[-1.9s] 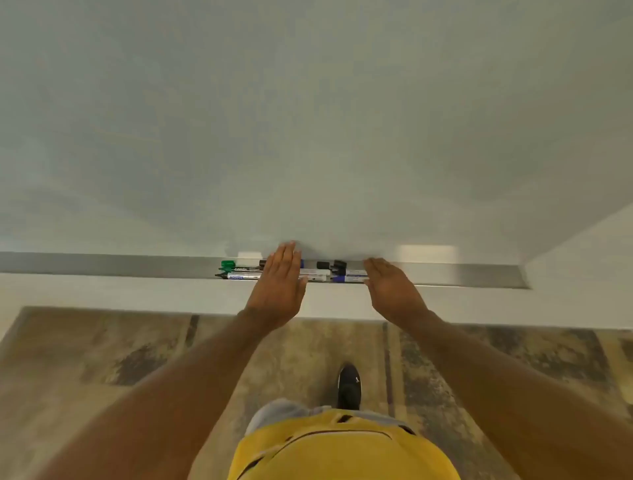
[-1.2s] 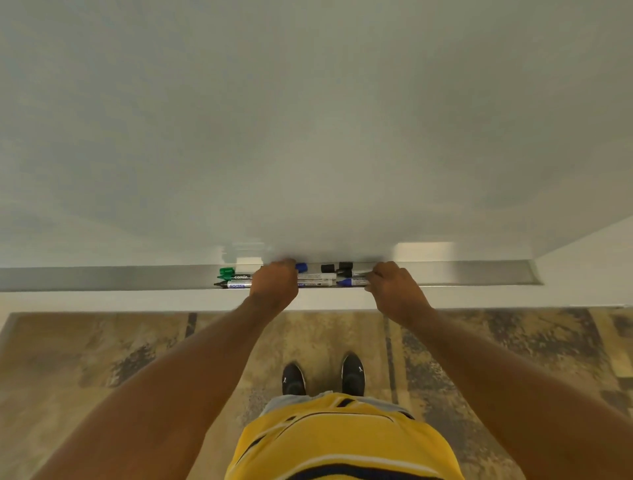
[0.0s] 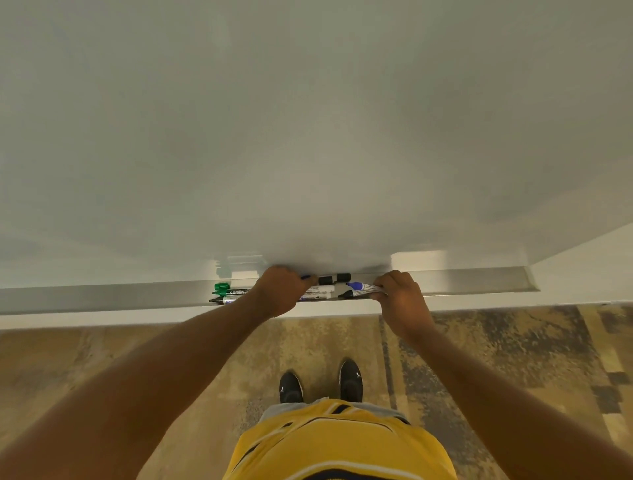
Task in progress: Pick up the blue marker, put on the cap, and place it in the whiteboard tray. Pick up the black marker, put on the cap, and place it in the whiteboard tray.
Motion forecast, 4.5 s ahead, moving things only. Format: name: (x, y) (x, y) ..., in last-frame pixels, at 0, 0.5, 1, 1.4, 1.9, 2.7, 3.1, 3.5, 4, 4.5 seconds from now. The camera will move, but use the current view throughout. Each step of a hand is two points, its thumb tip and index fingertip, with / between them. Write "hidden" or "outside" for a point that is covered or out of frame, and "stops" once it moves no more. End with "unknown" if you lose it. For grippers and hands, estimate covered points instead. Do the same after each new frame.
blue marker: (373, 288) (366, 275) (340, 275) (351, 277) (341, 278) (384, 284) (378, 284) stops
blue marker cap: (306, 277) (313, 279) (323, 284) (310, 282) (319, 279) (364, 283) (357, 285) stops
black marker: (363, 296) (363, 296) (363, 296) (363, 296) (363, 296) (363, 296) (363, 296) (363, 296) (367, 294) (374, 287)
left hand: (292, 284)/(315, 271) (315, 285)/(313, 276) (324, 289)/(318, 285) (301, 286)/(304, 279) (304, 282)/(310, 276) (310, 294)/(315, 289) (318, 289)/(322, 276) (314, 284)/(318, 279) (317, 286)/(318, 284) (315, 285)/(315, 284)
right hand: (377, 294)/(376, 288) (362, 282)/(361, 278) (341, 279)/(328, 274) (367, 281)/(356, 264) (360, 281)/(348, 264) (407, 296)/(389, 276) (401, 300)/(382, 282) (382, 304)/(373, 290) (377, 304)/(371, 291) (384, 298)/(377, 286)

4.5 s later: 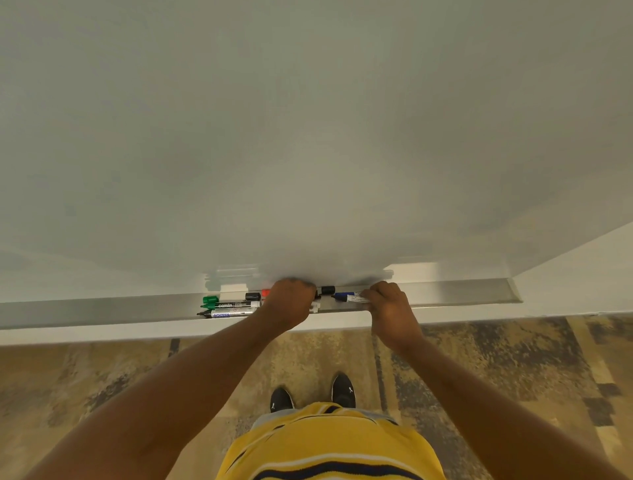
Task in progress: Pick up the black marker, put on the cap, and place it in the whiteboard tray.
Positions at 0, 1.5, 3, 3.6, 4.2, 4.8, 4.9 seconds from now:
black marker: (360, 299) (349, 286) (362, 308) stops
black marker cap: (316, 293) (326, 289) hidden (344, 309) stops
black marker: (297, 311) (297, 311) (297, 311) (290, 312) (365, 300) (370, 298) (363, 297)
black marker cap: (327, 290) (327, 290) (327, 290) (327, 290) (328, 291) (325, 290) (311, 290)
left hand: (303, 297)/(303, 297) (311, 288)/(321, 281) (280, 335)/(289, 324) (262, 321)/(268, 309) (316, 298)/(317, 297) (326, 292)/(326, 296) (307, 291)/(314, 294)
right hand: (371, 310)/(364, 298) (371, 289)/(355, 277) (309, 321)/(300, 308) (304, 319)/(300, 308) (374, 310)/(373, 306) (377, 307)/(377, 302) (370, 307)/(370, 297)

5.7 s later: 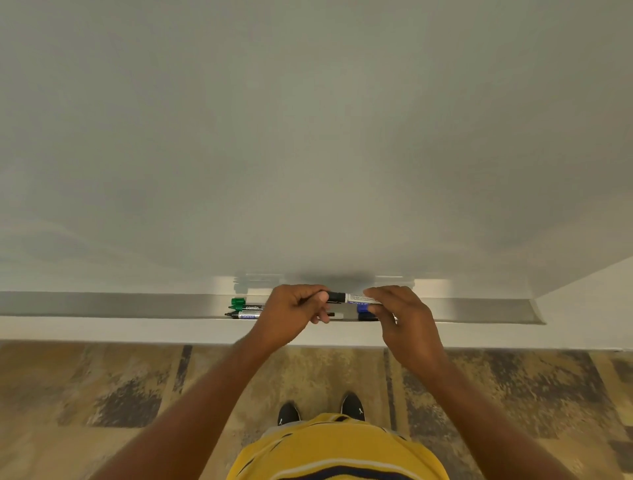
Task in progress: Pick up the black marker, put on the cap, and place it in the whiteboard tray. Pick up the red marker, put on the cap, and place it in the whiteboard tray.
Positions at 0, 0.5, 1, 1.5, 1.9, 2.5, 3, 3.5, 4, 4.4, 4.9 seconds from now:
black marker: (357, 299) (342, 296) (327, 307) stops
black marker cap: (335, 297) (322, 295) (306, 307) stops
red marker: (330, 315) (330, 315) (330, 315) (330, 315) (311, 313) (328, 300) (314, 291) (341, 282) (342, 282) (337, 281) (333, 297)
red marker cap: (293, 298) (293, 298) (293, 298) (293, 298) (293, 299) (300, 297) (310, 295) (304, 285) (308, 282) (316, 283) (311, 299)
left hand: (321, 295)/(333, 292) (312, 293)/(319, 298) (276, 317)/(281, 314) (278, 307)/(288, 298) (289, 305)/(292, 301) (298, 295)/(295, 300) (307, 295)/(309, 295) (298, 289)/(305, 282) (299, 280)/(311, 277) (303, 279)/(316, 277) (304, 300)/(310, 300)
right hand: (377, 307)/(367, 291) (362, 303)/(351, 289) (345, 320)/(334, 308) (346, 320)/(332, 310) (337, 332)/(329, 317) (343, 314)/(340, 304) (321, 301)/(316, 297) (354, 292)/(349, 277) (359, 290)/(350, 276) (356, 286)/(346, 272) (379, 299)/(368, 281)

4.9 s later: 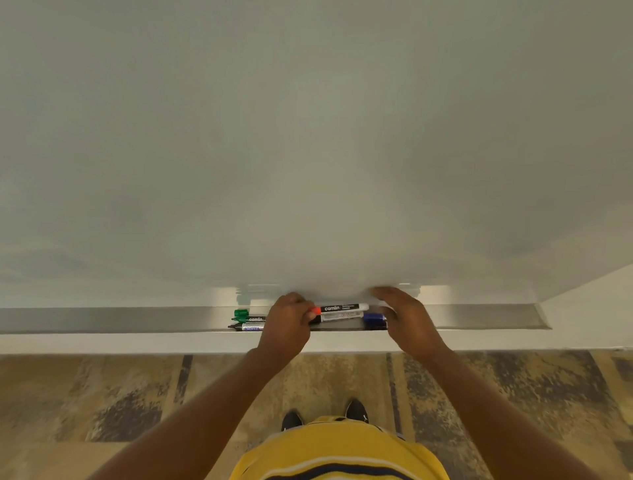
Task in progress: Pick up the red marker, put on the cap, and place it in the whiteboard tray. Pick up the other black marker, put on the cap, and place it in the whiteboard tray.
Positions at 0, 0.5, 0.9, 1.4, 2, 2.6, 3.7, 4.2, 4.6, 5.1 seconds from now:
red marker: (338, 308) (335, 327) stops
red marker cap: (315, 310) (312, 326) stops
black marker: (254, 327) (254, 327) (254, 327) (254, 327) (254, 327) (232, 330) (311, 318) (274, 303) (281, 302) (280, 307)
black marker cap: (282, 311) (282, 311) (282, 311) (282, 311) (282, 311) hidden (292, 311) (287, 313) (274, 299) (288, 298)
green marker: (256, 319) (256, 319) (256, 319) (256, 319) (256, 319) (242, 317) (261, 327) stops
left hand: (309, 311)/(314, 311) (313, 329)/(311, 327) (313, 330)/(324, 320) (318, 326)/(326, 317) (241, 332)/(252, 321) (220, 325)/(229, 317) (291, 312)/(284, 314) (295, 320)/(291, 310) (265, 300)/(271, 293) (273, 297)/(277, 289)
right hand: (385, 308)/(373, 290) (408, 323)/(396, 307) (403, 330)/(390, 316) (400, 329)/(388, 315) (300, 332)/(289, 324) (276, 339)/(275, 326) (342, 332)/(337, 322) (304, 312)/(295, 304) (329, 304)/(320, 288) (328, 303)/(315, 288)

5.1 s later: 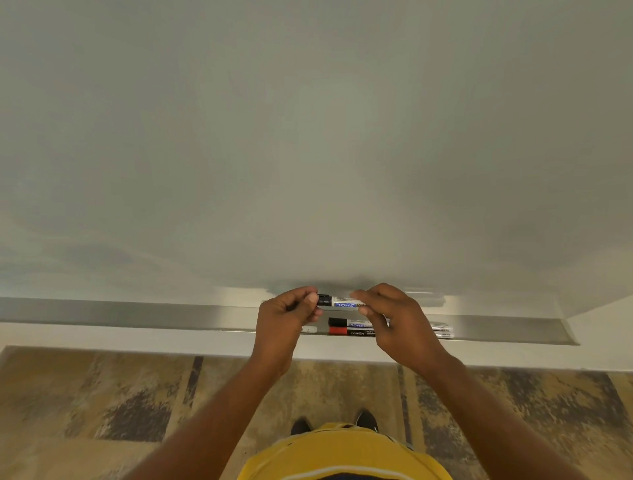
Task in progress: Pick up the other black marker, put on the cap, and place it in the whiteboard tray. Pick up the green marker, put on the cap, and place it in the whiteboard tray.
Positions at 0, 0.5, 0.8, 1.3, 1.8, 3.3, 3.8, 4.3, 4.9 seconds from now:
black marker: (346, 303) (338, 298) (323, 298) (302, 315) stops
black marker cap: (323, 300) (316, 296) (301, 295) (282, 315) (276, 316) stops
green marker: (305, 329) (305, 329) (305, 329) (305, 329) (305, 329) (319, 301) (321, 297) (317, 299) (305, 312)
green marker cap: (268, 311) (268, 311) (268, 311) (268, 311) (270, 311) (272, 298) (282, 292) (295, 299) (280, 312)
left hand: (311, 298)/(314, 291) (305, 293)/(313, 290) (291, 298)/(303, 291) (255, 316)/(261, 303) (260, 315)/(266, 310) (267, 305)/(275, 286) (274, 295)/(277, 289) (283, 302)/(295, 300) (271, 315)/(280, 314)
right hand: (366, 307)/(353, 291) (360, 304)/(349, 288) (343, 306)/(333, 291) (334, 334)/(321, 326) (326, 335)/(313, 323) (341, 312)/(332, 293) (346, 308)/(334, 289) (348, 306)/(333, 288) (348, 319)/(342, 298)

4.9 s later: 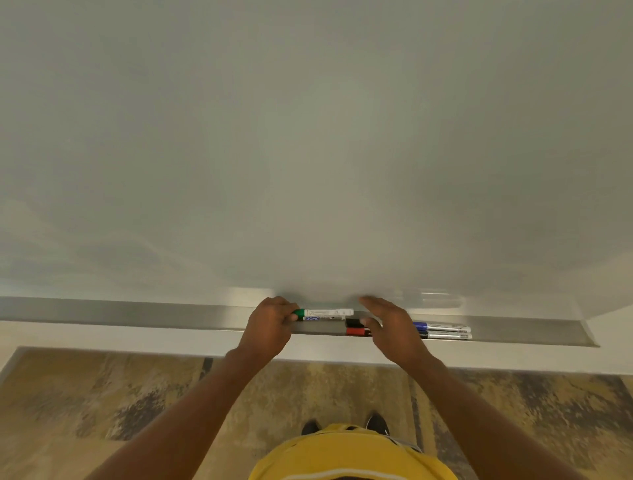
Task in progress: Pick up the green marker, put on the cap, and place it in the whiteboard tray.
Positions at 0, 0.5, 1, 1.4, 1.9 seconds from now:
green marker: (323, 313) (316, 327) (328, 330) stops
green marker cap: (299, 313) (296, 325) hidden hidden hidden
left hand: (291, 315)/(299, 314) (281, 339)/(289, 334) (303, 333)/(316, 326) (305, 334)/(318, 327) (308, 334)/(320, 326)
right hand: (367, 320)/(361, 299) (399, 330)/(391, 317) (384, 333)/(372, 317) (383, 333)/(371, 317) (454, 342)/(432, 325)

